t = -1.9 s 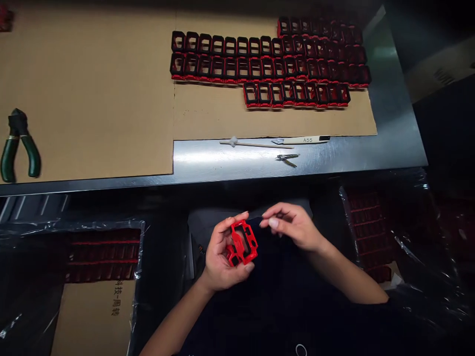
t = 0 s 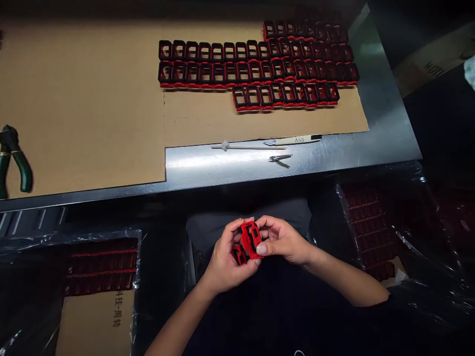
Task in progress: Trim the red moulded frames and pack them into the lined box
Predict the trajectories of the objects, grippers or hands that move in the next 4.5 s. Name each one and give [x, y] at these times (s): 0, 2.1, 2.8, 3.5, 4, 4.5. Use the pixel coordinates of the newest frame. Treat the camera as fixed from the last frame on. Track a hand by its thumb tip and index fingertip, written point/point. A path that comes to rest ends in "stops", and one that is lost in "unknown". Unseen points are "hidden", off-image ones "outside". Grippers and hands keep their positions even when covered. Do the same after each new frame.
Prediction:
red and black moulded frame: [251, 239] [423, 254] hidden hidden hidden hidden
red and black moulded frame: [239, 255] [286, 220] [255, 230] [264, 238] [258, 236] [263, 235]
left hand: [258, 257]/[247, 223] [285, 201]/[290, 213] [235, 226]/[247, 218] [267, 256]/[256, 226] [257, 250]/[250, 219] [251, 242]/[249, 220]
right hand: [257, 252]/[254, 234] [427, 253]/[430, 251] [272, 227]/[263, 223] [273, 219]/[263, 219] [269, 236]/[260, 230] [263, 242]/[263, 240]

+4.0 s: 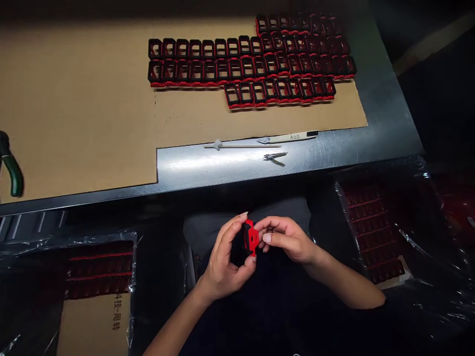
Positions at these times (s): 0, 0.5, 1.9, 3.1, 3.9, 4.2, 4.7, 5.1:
small metal nippers: [275, 158] [275, 158] [275, 158] [275, 158] [279, 160] [276, 154] [279, 200] [272, 223]
red and black moulded frame: [250, 238] [255, 237] [251, 239] [258, 249] [246, 237] [242, 241] [243, 246] [253, 252]
left hand: [250, 252]/[241, 221] [244, 244]/[243, 222] [247, 249]/[246, 223] [249, 256]/[234, 247] [247, 248]/[238, 215] [246, 251]/[235, 221] [244, 259]/[220, 212] [242, 265]/[239, 214]
right hand: [261, 238]/[253, 232] [255, 245]/[256, 242] [260, 239]/[256, 236] [268, 245]/[258, 234] [276, 171]/[278, 159] [271, 169]/[277, 154] [279, 200]/[270, 204] [271, 224]/[265, 230]

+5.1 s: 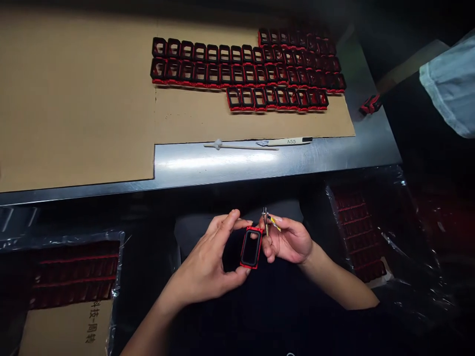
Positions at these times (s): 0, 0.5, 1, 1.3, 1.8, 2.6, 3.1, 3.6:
small metal nippers: [268, 222] [265, 223] [265, 248] [265, 243] [267, 252] [267, 251] [265, 251] [263, 253]
red and black moulded frame: [251, 247] [248, 233] [247, 235] [246, 235] [250, 245] [250, 244] [249, 243] [246, 243]
left hand: [240, 262]/[240, 210] [240, 259]/[237, 212] [254, 254]/[243, 215] [249, 251]/[241, 215] [250, 261]/[247, 222] [249, 259]/[250, 222] [250, 257]/[248, 219] [252, 268]/[245, 220]
right hand: [269, 221]/[262, 227] [269, 224]/[259, 225] [266, 254]/[259, 241] [267, 248]/[259, 239] [264, 262]/[264, 258] [263, 263]/[262, 260] [262, 263]/[259, 259] [261, 263]/[257, 263]

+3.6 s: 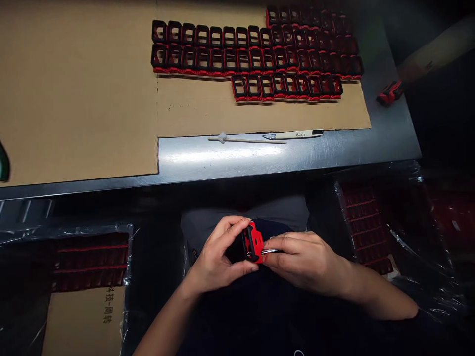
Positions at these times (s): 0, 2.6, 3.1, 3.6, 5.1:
small metal nippers: [269, 252] hidden [284, 153] stops
red and black moulded frame: [396, 90] [396, 90] [388, 91] [367, 112] [252, 226]
red and black moulded frame: [385, 98] [385, 98] [372, 98] [348, 119] [233, 242]

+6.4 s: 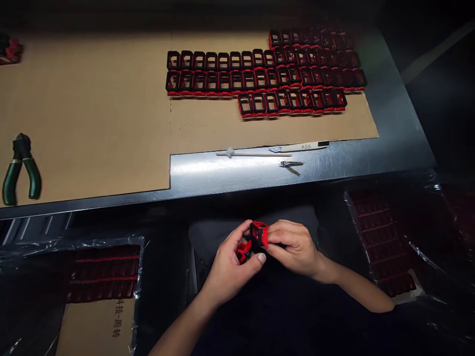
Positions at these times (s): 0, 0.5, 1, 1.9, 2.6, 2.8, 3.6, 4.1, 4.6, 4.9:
small metal nippers: [291, 166] [291, 166] [291, 166] [291, 166] [291, 166] [291, 166] [291, 166] [297, 169] [277, 259] [272, 260]
red and black moulded frame: [258, 236] [254, 238] [257, 241] [265, 251] [259, 244] [258, 246] [252, 242] [253, 249] [260, 255] [254, 256]
red and black moulded frame: [243, 251] [243, 251] [243, 251] [249, 259] [240, 252] [239, 251] [238, 252] [237, 261] [242, 262] [237, 264]
left hand: [263, 253]/[253, 221] [263, 254]/[250, 222] [256, 254]/[251, 221] [255, 254]/[246, 241] [259, 262]/[235, 217] [259, 263]/[238, 218] [257, 263]/[245, 224] [253, 267]/[243, 228] [263, 276]/[250, 234] [258, 277]/[244, 235]
right hand: [264, 242]/[260, 246] [260, 245]/[255, 251] [273, 237]/[261, 238] [271, 260]/[269, 251] [269, 243]/[256, 236] [263, 245]/[256, 238] [277, 229]/[264, 230] [295, 178]/[299, 169] [274, 270]/[271, 270] [268, 275]/[264, 274]

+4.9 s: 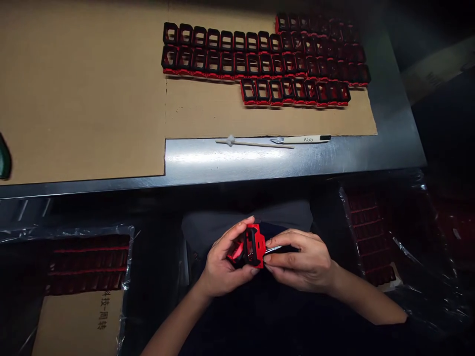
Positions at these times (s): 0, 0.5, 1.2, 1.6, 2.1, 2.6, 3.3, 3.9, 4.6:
small metal nippers: [272, 250] [271, 251] [265, 253] [286, 157] stops
red and black moulded frame: [255, 245] [254, 246] [250, 244] [225, 249] [248, 253] [252, 258] [254, 262] [257, 263] [245, 258]
red and black moulded frame: [237, 253] [236, 254] [234, 249] [234, 253] [235, 259] [238, 264] hidden hidden hidden
left hand: [257, 267]/[245, 224] [258, 268]/[247, 225] [254, 262]/[244, 220] [234, 277]/[228, 223] [256, 263]/[235, 236] [258, 267]/[243, 241] [261, 271]/[247, 246] [263, 271]/[251, 246] [258, 283]/[241, 235]
right hand: [269, 264]/[265, 263] [270, 266]/[265, 262] [265, 266]/[263, 267] [287, 164]/[289, 160] [252, 251]/[241, 248] [260, 254]/[250, 259] [263, 260]/[258, 270] [261, 259]/[267, 269] [256, 240]/[259, 261]

